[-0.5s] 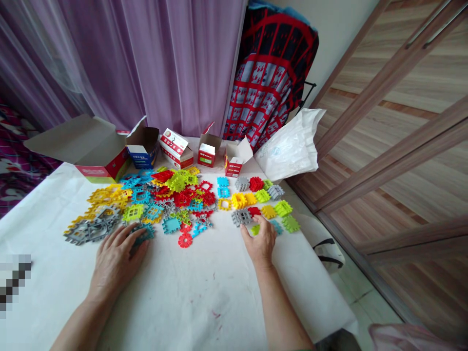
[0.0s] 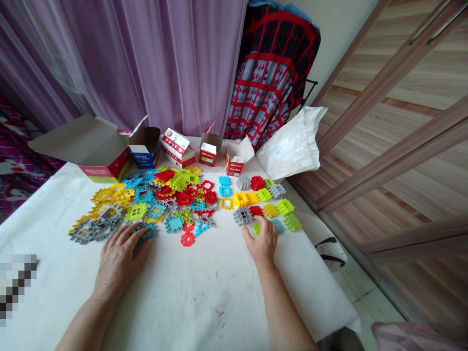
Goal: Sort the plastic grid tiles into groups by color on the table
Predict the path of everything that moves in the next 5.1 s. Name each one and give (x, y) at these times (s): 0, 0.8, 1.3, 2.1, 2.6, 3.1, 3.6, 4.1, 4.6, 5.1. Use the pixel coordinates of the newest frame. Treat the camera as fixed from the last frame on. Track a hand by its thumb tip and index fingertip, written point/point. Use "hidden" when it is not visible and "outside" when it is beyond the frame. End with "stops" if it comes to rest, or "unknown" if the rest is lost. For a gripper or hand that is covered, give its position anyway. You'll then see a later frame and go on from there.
right hand: (248, 226)/(254, 219) (252, 228)/(245, 226) (251, 228)/(244, 226) (255, 225)/(253, 221) (245, 221)/(251, 215) (244, 221)/(249, 215) (244, 221)/(249, 215) (245, 221)/(249, 215) (228, 244)/(223, 246) (207, 242)/(203, 245)

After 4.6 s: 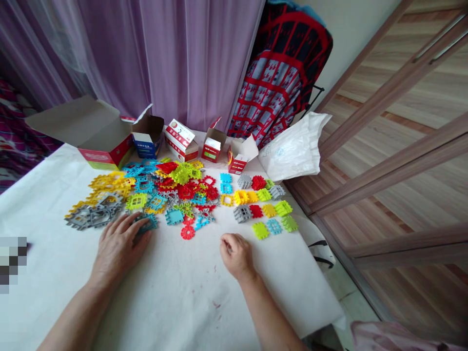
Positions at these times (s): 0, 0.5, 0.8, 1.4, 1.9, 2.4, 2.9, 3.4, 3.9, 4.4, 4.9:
teal grid tile: (149, 223) (149, 223) (149, 223) (149, 223) (150, 227) (144, 219) (176, 223) stops
left hand: (147, 231)/(149, 222) (148, 231)/(150, 221) (149, 232)/(150, 221) (149, 232)/(153, 222) (149, 233)/(146, 222) (145, 221)/(147, 219) (153, 213)/(158, 207) (147, 213)/(152, 208) (156, 216)/(159, 211) (168, 220)/(165, 218) (174, 218)/(169, 221)
right hand: (227, 239)/(223, 241) (206, 236)/(202, 239) (198, 230)/(194, 231) (195, 227)/(191, 228) (201, 226)/(197, 226) (200, 226)/(196, 226) (201, 224)/(197, 222) (180, 232)/(182, 221) (183, 229)/(188, 213) (179, 230)/(188, 213) (179, 232)/(187, 213)

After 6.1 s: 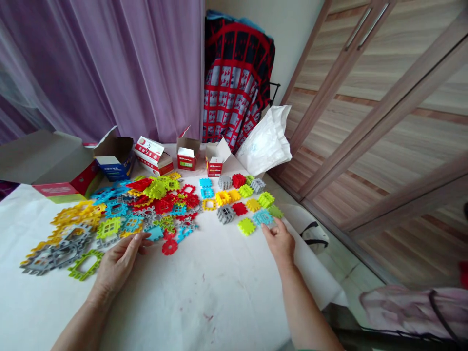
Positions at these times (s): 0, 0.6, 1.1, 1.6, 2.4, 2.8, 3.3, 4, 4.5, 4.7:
left hand: (143, 236)/(149, 238) (145, 237)/(149, 239) (146, 237)/(149, 238) (147, 237)/(149, 238) (147, 237)/(149, 237) (148, 238)/(149, 237) (142, 247)/(146, 246) (140, 255)/(147, 256) (146, 247)/(152, 248) (147, 246)/(152, 247)
right hand: (264, 223)/(272, 219) (262, 225)/(269, 219) (262, 226)/(269, 221) (262, 227)/(268, 222) (262, 226)/(268, 222) (262, 227)/(270, 221) (266, 225)/(267, 221) (186, 229)/(180, 226) (182, 217)/(179, 214) (181, 218)/(180, 216)

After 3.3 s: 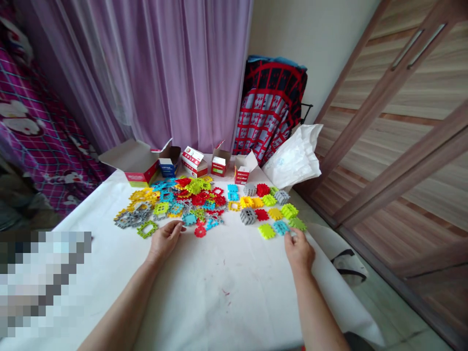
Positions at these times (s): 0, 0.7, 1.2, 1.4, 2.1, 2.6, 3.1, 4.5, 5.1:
bright blue grid tile: hidden (209, 207) (208, 206) (208, 207) (213, 219) (209, 226) (204, 222) (205, 229) (214, 222)
left hand: (184, 223)/(184, 225) (182, 229)/(184, 233) (185, 225)/(188, 229) (186, 225)/(188, 228) (186, 226)/(188, 229) (200, 233)/(200, 226) (202, 227)/(200, 216) (202, 227)/(202, 225) (201, 224)/(202, 225)
right hand: (286, 233)/(289, 230) (214, 219)/(209, 216) (211, 210)/(210, 208) (211, 211)/(210, 210) (223, 216)/(218, 215) (215, 225)/(212, 220) (206, 234)/(208, 217) (208, 235)/(204, 220) (216, 228)/(216, 215)

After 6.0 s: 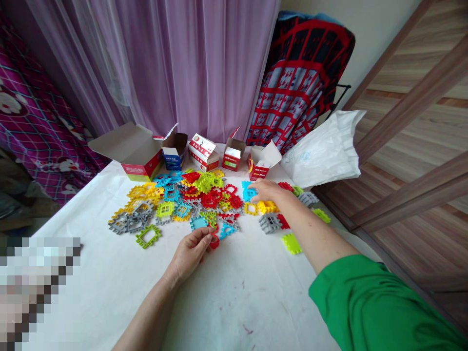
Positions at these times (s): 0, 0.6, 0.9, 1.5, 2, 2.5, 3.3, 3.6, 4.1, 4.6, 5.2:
left hand: (216, 235)/(216, 232) (217, 235)/(216, 232) (216, 235)/(215, 232) (216, 234)/(215, 232) (215, 235)/(215, 232) (215, 234)/(215, 232) (204, 231)/(204, 231) (202, 233)/(201, 232) (200, 245)/(200, 243) (195, 254)/(195, 249) (188, 259)/(191, 254)
right hand: (251, 201)/(248, 189) (250, 201)/(247, 189) (252, 202)/(247, 189) (251, 202)/(248, 190) (250, 203)/(247, 189) (251, 202)/(246, 189) (230, 232)/(222, 230) (232, 235)/(225, 232) (231, 235)/(223, 233) (236, 243)/(227, 239) (239, 249)/(230, 246)

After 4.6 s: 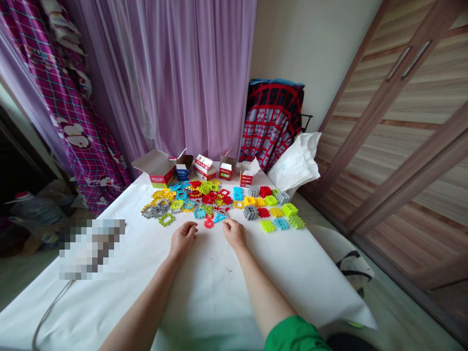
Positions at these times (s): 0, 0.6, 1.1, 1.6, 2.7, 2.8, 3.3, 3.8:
heap of mixed-color tiles: (189, 199) (189, 199) (189, 199) (194, 200) (195, 209) (193, 210) (190, 214) (192, 217)
left hand: (197, 226)/(197, 227) (193, 231)/(195, 231) (154, 206)/(153, 202) (172, 201)/(169, 197) (193, 185)/(191, 187) (194, 187)/(192, 189) (188, 183)/(186, 186) (200, 187)/(200, 184)
right hand: (226, 225)/(220, 223) (227, 228)/(222, 227) (225, 230)/(220, 230) (224, 229)/(221, 231) (205, 182)/(211, 184) (202, 186)/(206, 186) (209, 189)/(211, 186) (205, 192)/(209, 194)

